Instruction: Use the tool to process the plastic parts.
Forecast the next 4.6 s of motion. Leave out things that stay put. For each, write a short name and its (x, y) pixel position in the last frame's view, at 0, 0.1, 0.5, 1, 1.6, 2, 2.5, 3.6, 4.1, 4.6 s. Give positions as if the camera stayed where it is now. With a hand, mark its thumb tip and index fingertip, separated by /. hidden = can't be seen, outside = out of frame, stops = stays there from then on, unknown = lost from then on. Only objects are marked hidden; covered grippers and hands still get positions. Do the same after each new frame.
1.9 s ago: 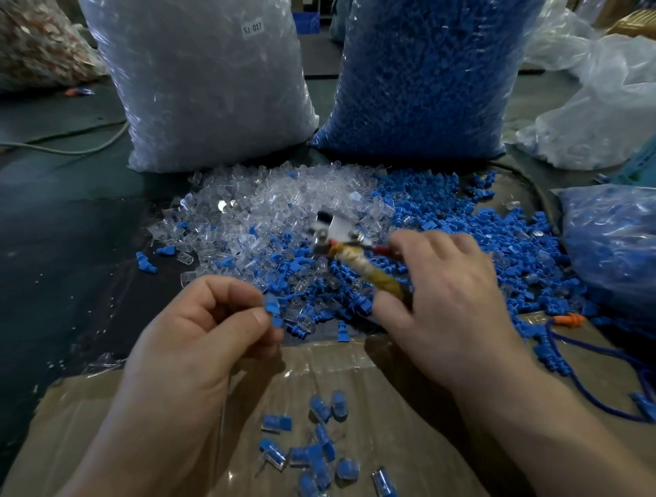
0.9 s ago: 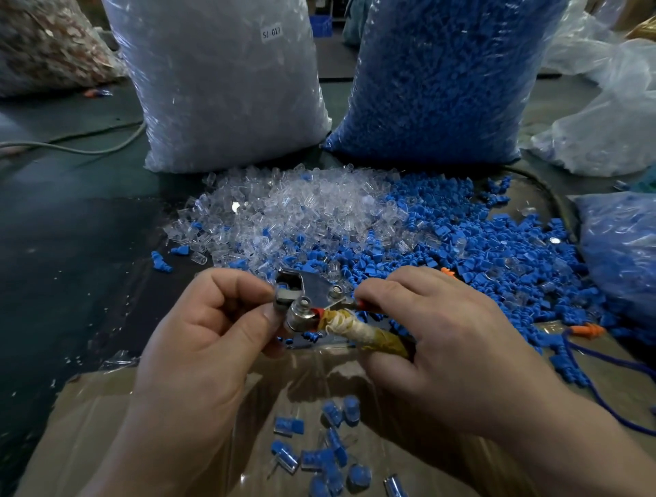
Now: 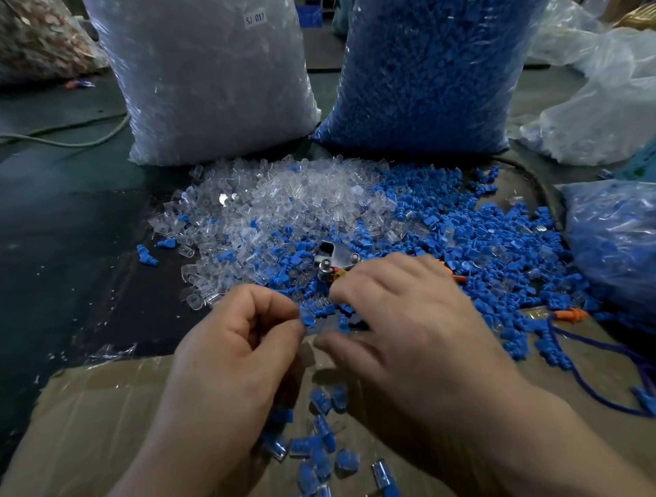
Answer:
small blue and clear plastic part: (306, 321) (315, 318) (318, 319) (336, 346) hidden hidden hidden hidden hidden hidden
small blue and clear plastic part: hidden hidden hidden hidden hidden hidden hidden (315, 296) (305, 321) (310, 320)
left hand: (301, 322)/(299, 302) (314, 329)/(310, 308) (301, 327)/(307, 312) (336, 355)/(332, 331) (329, 401)/(326, 380) (293, 339)/(286, 298) (310, 326)/(309, 310) (310, 324)/(314, 286) (314, 338)/(289, 305) (321, 349)/(304, 307)
right hand: (319, 321)/(328, 295) (322, 321)/(327, 317) (326, 322)/(344, 343) (343, 346)/(373, 400) (333, 323)/(345, 330) (341, 327)/(351, 328) (310, 311)/(305, 312) (316, 300)/(305, 294) (329, 300)/(328, 291) (324, 321)/(309, 311)

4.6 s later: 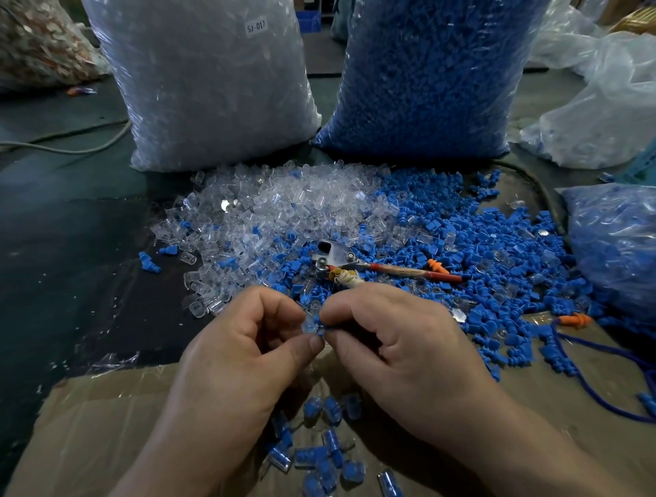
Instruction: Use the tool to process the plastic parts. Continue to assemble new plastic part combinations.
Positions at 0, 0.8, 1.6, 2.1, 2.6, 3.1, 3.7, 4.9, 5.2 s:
metal pliers with red and taped handles: (347, 265) (347, 265) (345, 265) (332, 277) (324, 301) (339, 284) (352, 275) stops
small blue and clear plastic part: (314, 327) (315, 322) (296, 315) (266, 290) (269, 295) (245, 286) (313, 326) hidden hidden
left hand: (325, 356)/(307, 313) (318, 352)/(313, 322) (291, 328)/(291, 319) (256, 312)/(259, 291) (278, 307)/(265, 292) (244, 301)/(241, 290) (306, 332)/(312, 316) (332, 407)/(322, 394) (297, 348)/(287, 298)
right hand: (328, 329)/(313, 319) (319, 326)/(321, 322) (363, 304)/(368, 262) (363, 330)/(353, 263) (345, 353)/(337, 289) (359, 326)/(366, 272) (319, 323)/(328, 333) (320, 353)/(333, 320) (302, 391)/(312, 347)

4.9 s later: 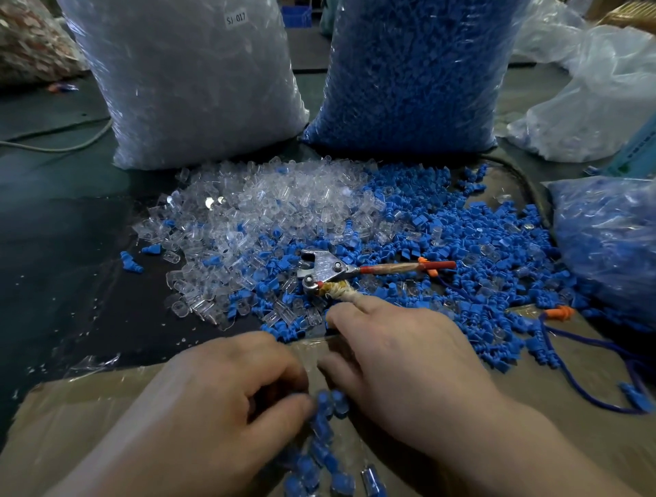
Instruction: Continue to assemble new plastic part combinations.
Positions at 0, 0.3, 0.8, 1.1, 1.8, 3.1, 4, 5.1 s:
metal pliers with red and taped handles: (339, 273) (339, 273) (339, 273) (339, 273) (339, 273) (339, 273) (309, 293) (339, 274)
small blue and clear plastic part: hidden hidden hidden hidden (326, 295) (286, 318) (251, 296) (293, 323)
left hand: (317, 402)/(307, 390) (283, 344)/(274, 294) (294, 336)/(305, 313) (297, 332)/(311, 312) (263, 333)/(247, 308) (284, 333)/(282, 320) (250, 310)/(248, 295) (287, 324)/(289, 304)
right hand: (306, 348)/(319, 315) (287, 386)/(298, 342) (290, 331)/(304, 318) (297, 325)/(297, 318) (325, 300)/(320, 290) (337, 309)/(340, 234) (337, 336)/(336, 280) (340, 309)/(360, 258)

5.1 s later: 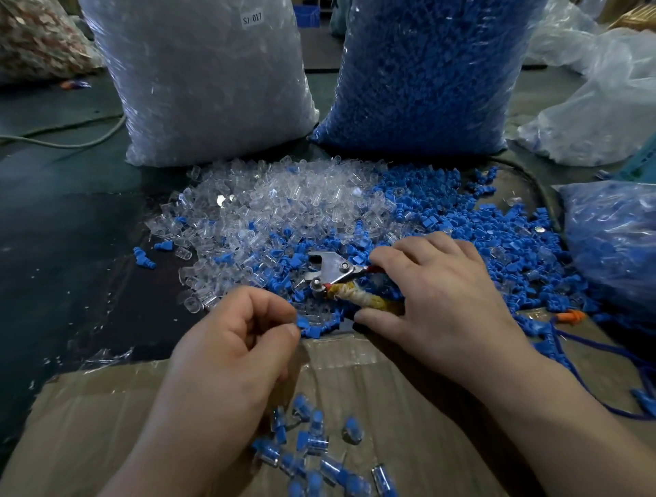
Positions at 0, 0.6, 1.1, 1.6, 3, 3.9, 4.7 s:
small blue and clear plastic part: (300, 324) (310, 322) (305, 354) (299, 395) stops
left hand: (294, 325)/(297, 305) (304, 300)/(300, 322) (292, 337)/(288, 319) (309, 343)/(298, 337) (294, 325)/(298, 314) (311, 335)/(303, 319) (312, 336)/(310, 315)
right hand: (347, 311)/(367, 260) (321, 323)/(331, 333) (340, 325)/(376, 362) (298, 345)/(317, 287) (320, 308)/(306, 293) (308, 311)/(308, 314) (312, 324)/(294, 306)

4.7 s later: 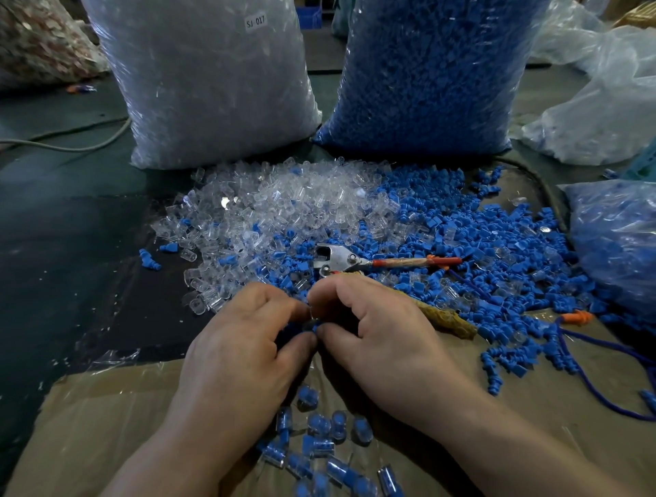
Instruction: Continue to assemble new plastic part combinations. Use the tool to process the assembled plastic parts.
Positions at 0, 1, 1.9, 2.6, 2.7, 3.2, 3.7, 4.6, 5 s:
metal pliers with red and taped handles: (352, 263) (352, 263) (352, 263) (352, 263) (352, 263) (352, 263) (356, 243) (330, 298) (329, 297)
small blue and clear plastic part: hidden (367, 289) (325, 309) (318, 325) (316, 328) (298, 310) (284, 298) (272, 302) (269, 303)
left hand: (319, 337)/(317, 316) (311, 331)/(312, 305) (319, 340)/(305, 304) (334, 336)/(323, 314) (328, 347)/(327, 316) (317, 329)/(290, 300) (287, 322)/(280, 293) (274, 317)/(270, 296) (277, 318)/(266, 297)
right hand: (319, 325)/(301, 308) (353, 300)/(345, 278) (336, 311)/(324, 292) (323, 322)/(308, 310) (322, 330)/(308, 317) (369, 297)/(387, 221) (379, 282)/(385, 239) (357, 344)/(350, 287) (353, 346)/(345, 288)

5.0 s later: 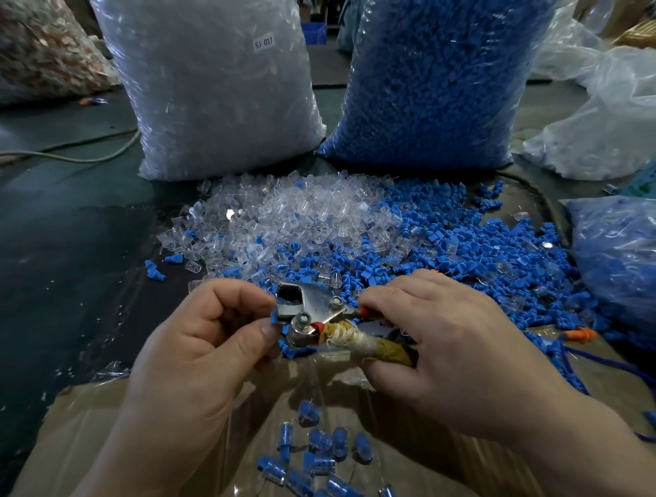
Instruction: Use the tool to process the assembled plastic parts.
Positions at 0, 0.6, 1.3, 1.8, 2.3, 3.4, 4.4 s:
metal pliers with red and taped handles: (335, 314) (338, 319) (340, 321) (365, 292) (353, 292) stops
small blue and clear plastic part: (275, 317) (281, 322) (281, 319) (311, 338) (313, 338) (333, 405) hidden
left hand: (283, 332)/(272, 312) (291, 344)/(277, 311) (297, 328)/(276, 306) (302, 340)/(307, 322) (302, 331)/(310, 348) (308, 355)/(296, 323) (292, 340)/(310, 320)
right hand: (359, 362)/(350, 302) (361, 370)/(350, 291) (355, 369)/(348, 315) (354, 325)/(369, 275) (335, 347)/(330, 346) (305, 352)/(317, 320) (351, 339)/(353, 343)

